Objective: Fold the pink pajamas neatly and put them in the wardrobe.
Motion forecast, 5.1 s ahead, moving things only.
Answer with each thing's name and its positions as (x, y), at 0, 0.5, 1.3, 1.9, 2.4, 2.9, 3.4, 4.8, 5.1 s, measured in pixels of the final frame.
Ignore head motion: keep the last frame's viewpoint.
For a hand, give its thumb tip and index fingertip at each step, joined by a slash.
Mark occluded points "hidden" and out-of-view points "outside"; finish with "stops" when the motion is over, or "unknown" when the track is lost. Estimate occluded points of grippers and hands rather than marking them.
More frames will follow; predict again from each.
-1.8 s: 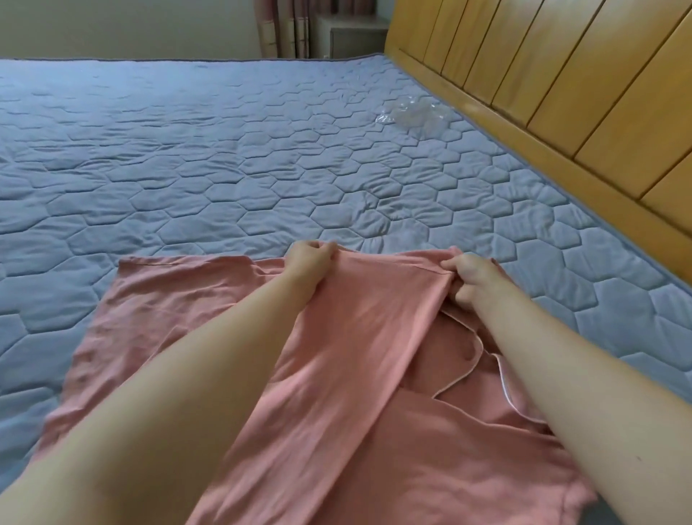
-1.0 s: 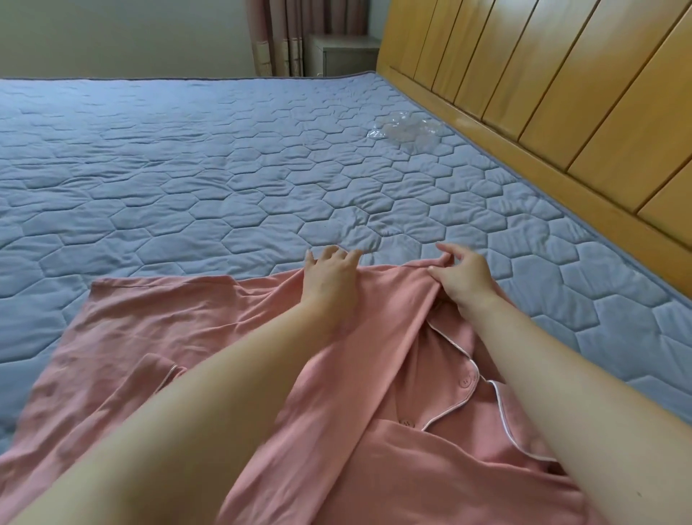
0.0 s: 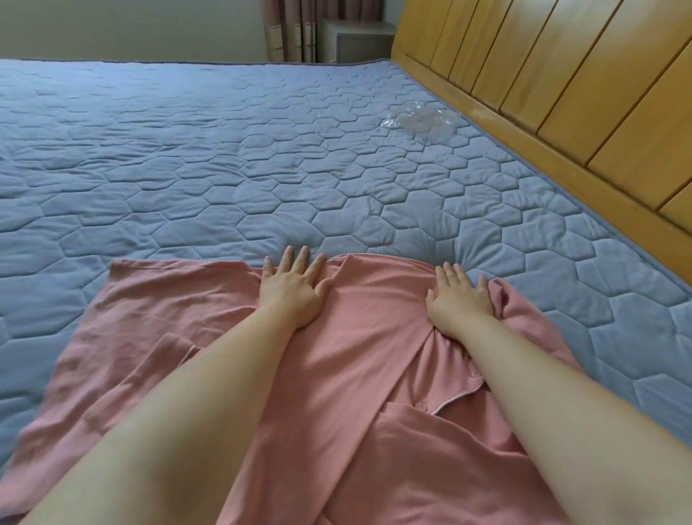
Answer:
pink pajama top: (330, 390) (333, 411) (305, 396) (285, 418) (290, 459) (250, 517) (281, 471) (252, 480) (240, 470)
left hand: (328, 274)/(321, 248) (162, 280)/(153, 264) (102, 261)/(87, 256) (186, 300)/(192, 272) (168, 429)/(174, 374) outside/(227, 453) outside/(376, 477) outside/(271, 444) outside/(266, 443)
right hand: (433, 286)/(444, 263) (351, 296)/(372, 273) (353, 239)/(355, 235) (270, 304)/(286, 275) outside/(247, 415) outside outside/(596, 493) (473, 412)/(452, 416) (366, 514)/(357, 472)

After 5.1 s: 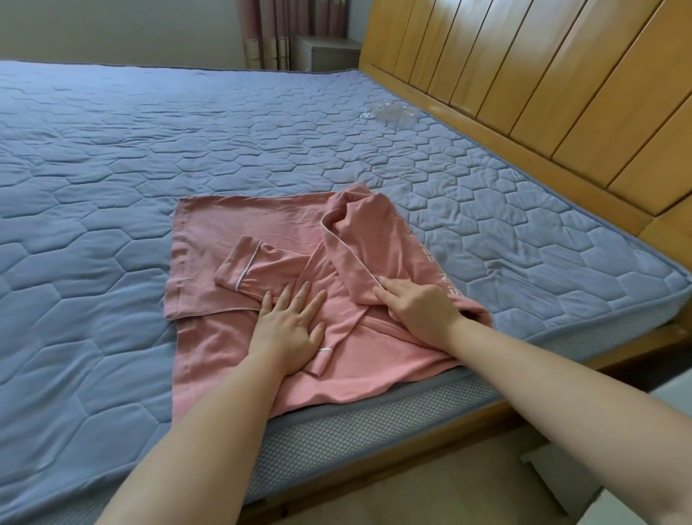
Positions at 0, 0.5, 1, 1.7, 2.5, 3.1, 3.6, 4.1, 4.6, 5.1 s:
pink pajama top: (314, 292) (309, 293) (315, 300) (315, 300) (320, 312) (328, 305) (326, 300) (330, 298) (332, 299) (333, 291)
left hand: (324, 321)/(323, 285) (322, 322)/(322, 287) (344, 290)/(339, 289) (339, 301)/(338, 306) (330, 238)/(321, 235) (331, 222)/(329, 243) (333, 222)/(334, 236) (328, 225)/(326, 235) (331, 231)/(334, 242) (327, 233)/(330, 225)
right hand: (391, 302)/(381, 293) (364, 326)/(372, 275) (421, 324)/(413, 330) (413, 336)/(410, 342) (396, 271)/(402, 276) (386, 250)/(395, 267) (350, 200)/(351, 196) (361, 183)/(370, 189) (342, 187)/(338, 189) (375, 154)/(365, 151)

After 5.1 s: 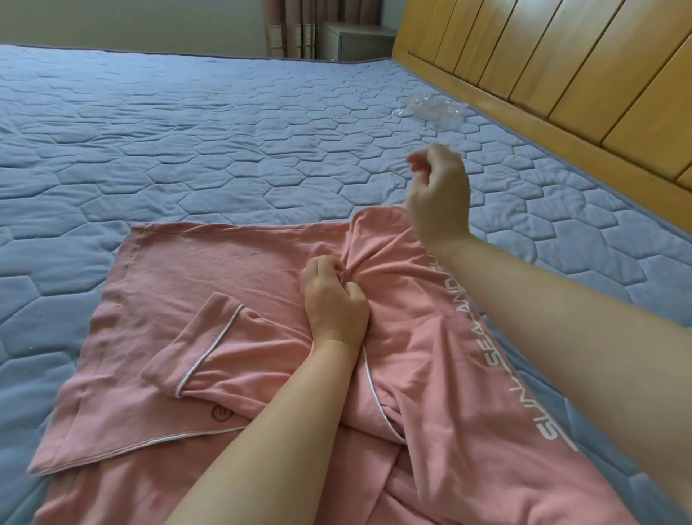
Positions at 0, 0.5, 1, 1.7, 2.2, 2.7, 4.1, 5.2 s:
pink pajama top: (346, 384) (346, 399) (351, 415) (330, 430) (169, 513) (161, 471) (239, 398) (234, 349)
left hand: (343, 289)/(348, 275) (372, 289)/(374, 268) (421, 299)/(409, 254) (333, 430)/(346, 387) (25, 484)/(96, 511) outside (104, 248)/(116, 278) (149, 229)/(141, 238)
right hand: (425, 172)/(408, 165) (433, 258)/(459, 273) (475, 310)/(471, 345) (512, 408)/(503, 397) (118, 517)/(185, 447) outside/(259, 447) (239, 247)/(275, 270) (289, 219)/(288, 251)

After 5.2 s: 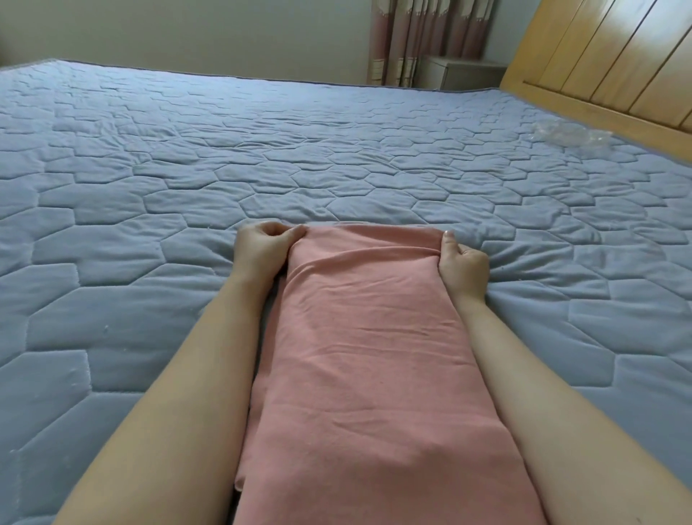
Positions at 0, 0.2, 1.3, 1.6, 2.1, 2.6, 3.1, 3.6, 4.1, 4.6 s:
pink pajama top: (378, 373) (379, 372) (375, 377) (393, 364) (395, 371) (396, 396) (398, 396) (396, 392) (393, 399) (405, 414)
left hand: (306, 227)/(300, 236) (292, 225)/(299, 233) (313, 242)/(308, 253) (317, 209)/(311, 247) (311, 223)/(302, 245) (354, 267)/(346, 241) (359, 268)/(354, 238) (362, 270)/(355, 239) (361, 267)/(358, 238) (354, 255)/(347, 220)
right hand: (452, 232)/(448, 269) (426, 241)/(429, 256) (302, 196)/(310, 197) (387, 205)/(388, 227) (427, 212)/(436, 218) (416, 268)/(426, 248) (454, 246)/(459, 251) (444, 248)/(448, 272) (420, 218)/(428, 186) (442, 250)/(464, 249)

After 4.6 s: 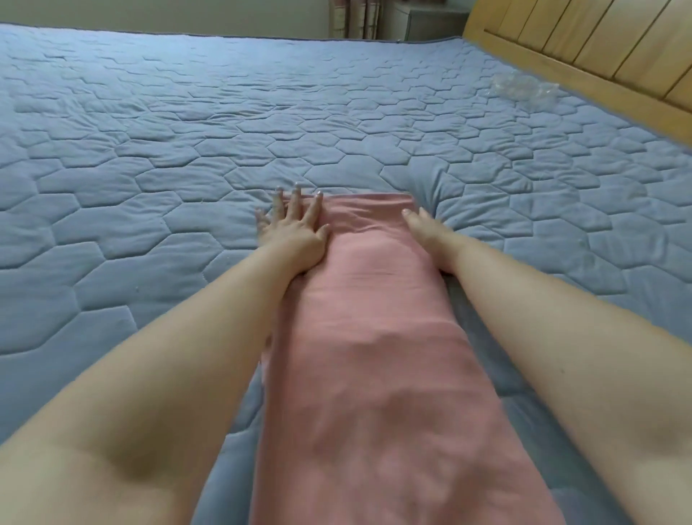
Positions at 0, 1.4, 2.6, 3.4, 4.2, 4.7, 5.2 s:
pink pajama top: (378, 346) outside (420, 466) (446, 487) (426, 438) (409, 441) (423, 481)
left hand: (327, 223)/(318, 192) outside (408, 459)/(383, 378) (289, 390)/(300, 436) (440, 462)/(421, 402) (406, 470)/(398, 405) outside/(449, 475)
right hand: (401, 212)/(420, 210) outside (500, 450)/(502, 393) (542, 359)/(540, 393) (489, 369)/(484, 392) (454, 449)/(422, 408) outside/(457, 484)

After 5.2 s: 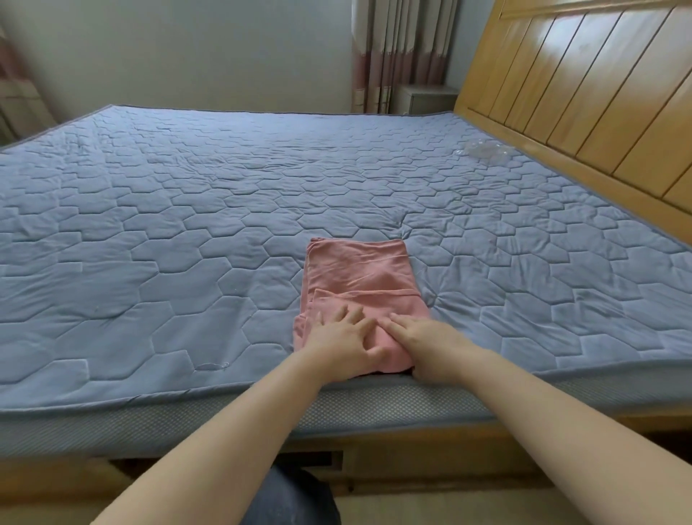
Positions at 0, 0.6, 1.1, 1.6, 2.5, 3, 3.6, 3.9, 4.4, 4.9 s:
pink pajama top: (362, 308) (391, 353) (379, 317) (371, 318) (368, 318) (573, 123) hidden hidden hidden hidden
left hand: (383, 346)/(376, 312) (344, 361)/(354, 351) (373, 293)/(369, 273) (359, 293)/(362, 270) (343, 290)/(325, 302) (542, 51)/(507, 88) unknown
right hand: (411, 364)/(379, 316) (455, 355)/(431, 350) (415, 277)/(413, 266) (384, 297)/(397, 275) (402, 293)/(406, 309) (682, 109)/(654, 154) unknown

